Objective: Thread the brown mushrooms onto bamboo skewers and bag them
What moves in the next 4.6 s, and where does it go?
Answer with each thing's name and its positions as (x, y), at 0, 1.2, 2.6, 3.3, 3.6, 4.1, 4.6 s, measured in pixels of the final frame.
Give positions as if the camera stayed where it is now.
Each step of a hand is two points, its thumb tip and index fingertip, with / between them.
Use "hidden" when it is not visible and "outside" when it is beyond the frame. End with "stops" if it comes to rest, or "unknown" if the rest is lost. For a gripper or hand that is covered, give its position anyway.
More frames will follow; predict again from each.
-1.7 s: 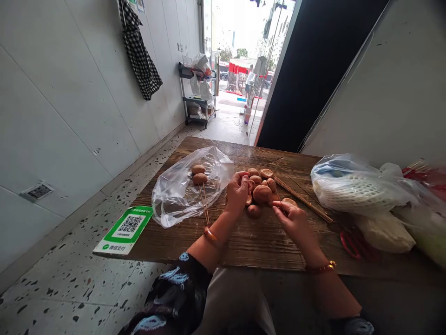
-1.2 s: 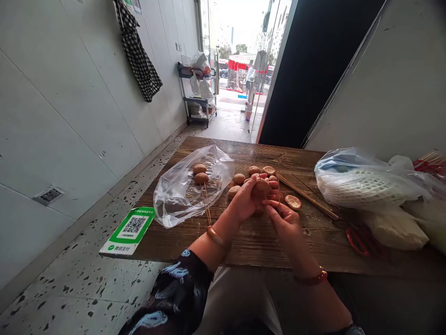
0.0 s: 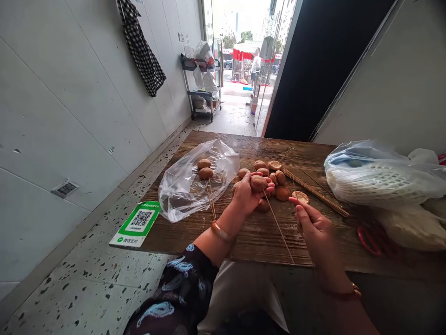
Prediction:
thin bamboo skewer: (279, 227) (280, 225) (273, 211) (271, 205) (273, 209) (272, 206) (273, 205)
thin bamboo skewer: (302, 214) (267, 214) (264, 213) (266, 209) (269, 209) stops
left hand: (252, 173)/(262, 174) (261, 173)/(269, 177) (266, 173)/(267, 171) (270, 174)/(264, 171) (272, 177)/(266, 173) (272, 178)/(267, 175) (275, 181)/(270, 178)
right hand: (296, 210)/(290, 200) (267, 216)/(257, 213) (270, 227)/(261, 215) (266, 220)/(263, 209) (278, 222)/(270, 214) (274, 218)/(267, 209) (274, 217)/(268, 204)

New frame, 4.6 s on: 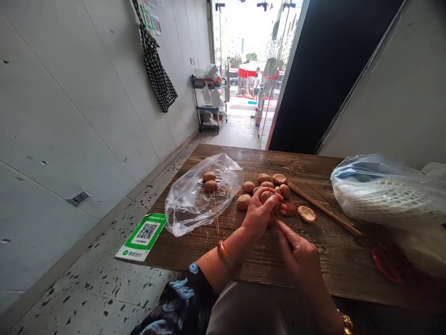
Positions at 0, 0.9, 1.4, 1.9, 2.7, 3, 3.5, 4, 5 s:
brown mushroom cap: (267, 197) (270, 199) (267, 198) (265, 197) (269, 201) (269, 199) (269, 199) (270, 200) (276, 205)
thin bamboo skewer: (278, 221) (281, 223) (276, 221) (274, 218) hidden hidden (283, 253) (283, 252) (286, 257)
thin bamboo skewer: (275, 222) (279, 224) (274, 222) (272, 219) hidden hidden (278, 242) (278, 237) (281, 245)
left hand: (279, 197)/(274, 193) (281, 198)/(279, 195) (278, 196)/(274, 194) (277, 196)/(273, 194) (281, 198)/(276, 196) (281, 198)/(276, 195) (278, 195)/(276, 194) (279, 195)/(274, 194) (286, 201)/(280, 200)
right hand: (280, 235)/(273, 220) (287, 239)/(277, 221) (278, 238)/(273, 218) (277, 229)/(272, 215) (276, 223)/(271, 223) (274, 219)/(270, 218) (282, 227)/(271, 226) (279, 219)/(269, 217) (276, 219)/(274, 230)

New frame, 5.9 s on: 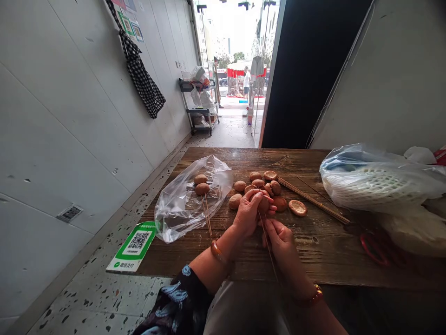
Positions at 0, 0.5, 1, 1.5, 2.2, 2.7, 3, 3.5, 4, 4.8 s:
brown mushroom cap: (261, 202) (264, 203) (264, 204) (266, 204) (290, 208) (288, 208) (286, 209) (267, 217) stops
thin bamboo skewer: (270, 244) (271, 244) (272, 243) (273, 240) (297, 246) (296, 246) (292, 240) (276, 240) stops
thin bamboo skewer: (266, 238) (268, 237) (268, 237) (270, 239) (293, 245) (291, 244) (289, 239) (273, 240) stops
left hand: (264, 193)/(265, 194) (267, 194)/(267, 197) (268, 195)/(266, 198) (264, 192)/(268, 194) (253, 200)/(257, 200) (250, 203)/(253, 207) (256, 194)/(256, 191) (255, 186)/(258, 182) (254, 184)/(256, 182) (259, 187)/(263, 185)
right hand: (265, 220)/(259, 227) (266, 218)/(260, 226) (265, 216)/(260, 224) (266, 220)/(263, 222) (291, 225)/(286, 224) (287, 226)/(284, 226) (287, 227)/(283, 228) (273, 237)/(269, 238) (271, 238)/(266, 238) (272, 233)/(267, 235)

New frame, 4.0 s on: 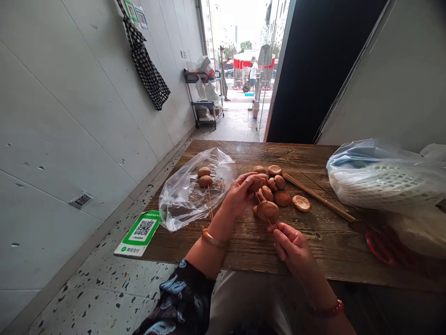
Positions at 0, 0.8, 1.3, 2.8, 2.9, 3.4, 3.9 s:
brown mushroom cap: (256, 183) (260, 186) (262, 190) (265, 193) (266, 193) (264, 192) (261, 190)
thin bamboo skewer: (277, 234) (277, 232) (278, 230) (277, 231) (279, 232) (276, 233) (272, 227)
left hand: (257, 177)/(259, 175) (262, 180)/(267, 178) (262, 181)/(268, 179) (269, 186)/(271, 187) (262, 182)/(272, 185) (257, 180)/(273, 185) (250, 180)/(268, 185)

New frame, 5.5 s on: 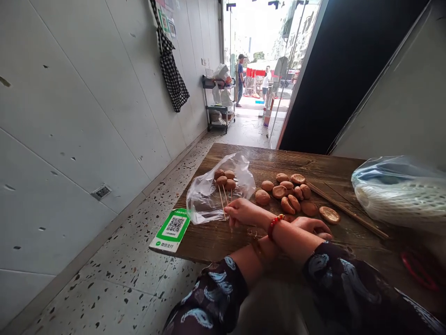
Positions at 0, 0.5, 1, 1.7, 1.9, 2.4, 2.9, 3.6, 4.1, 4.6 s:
right hand: (224, 209)/(230, 221) (222, 208)/(232, 213) (302, 193)/(294, 195) (338, 202)/(337, 198) (344, 198)/(342, 193) (344, 199)/(342, 200) (345, 200)/(345, 200) (347, 193)/(346, 194) (337, 199)/(336, 202) (344, 197)/(343, 197)

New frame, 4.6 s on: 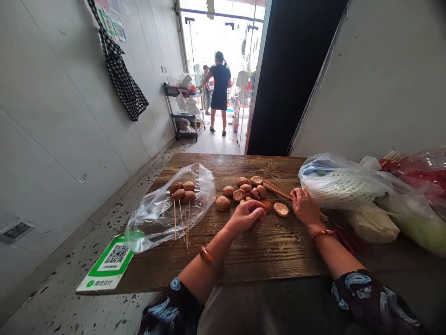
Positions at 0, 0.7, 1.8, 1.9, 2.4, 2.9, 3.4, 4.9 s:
pair of bamboo skewers: hidden (281, 192) (289, 195) (288, 194) (257, 194) (263, 212) (256, 226) (263, 250)
left hand: (267, 209)/(266, 210) (267, 208)/(267, 210) (289, 181)/(288, 187) (286, 179)/(285, 184) (245, 178)/(244, 183) (252, 193)/(254, 201) (252, 200)/(251, 209) (261, 210)/(259, 219)
right hand: (292, 194)/(292, 194) (292, 198)/(291, 197) (294, 198)/(291, 195) (294, 198)/(292, 195) (297, 198)/(294, 196) (280, 214)/(271, 206) (259, 232)/(251, 227) (259, 234)/(253, 233)

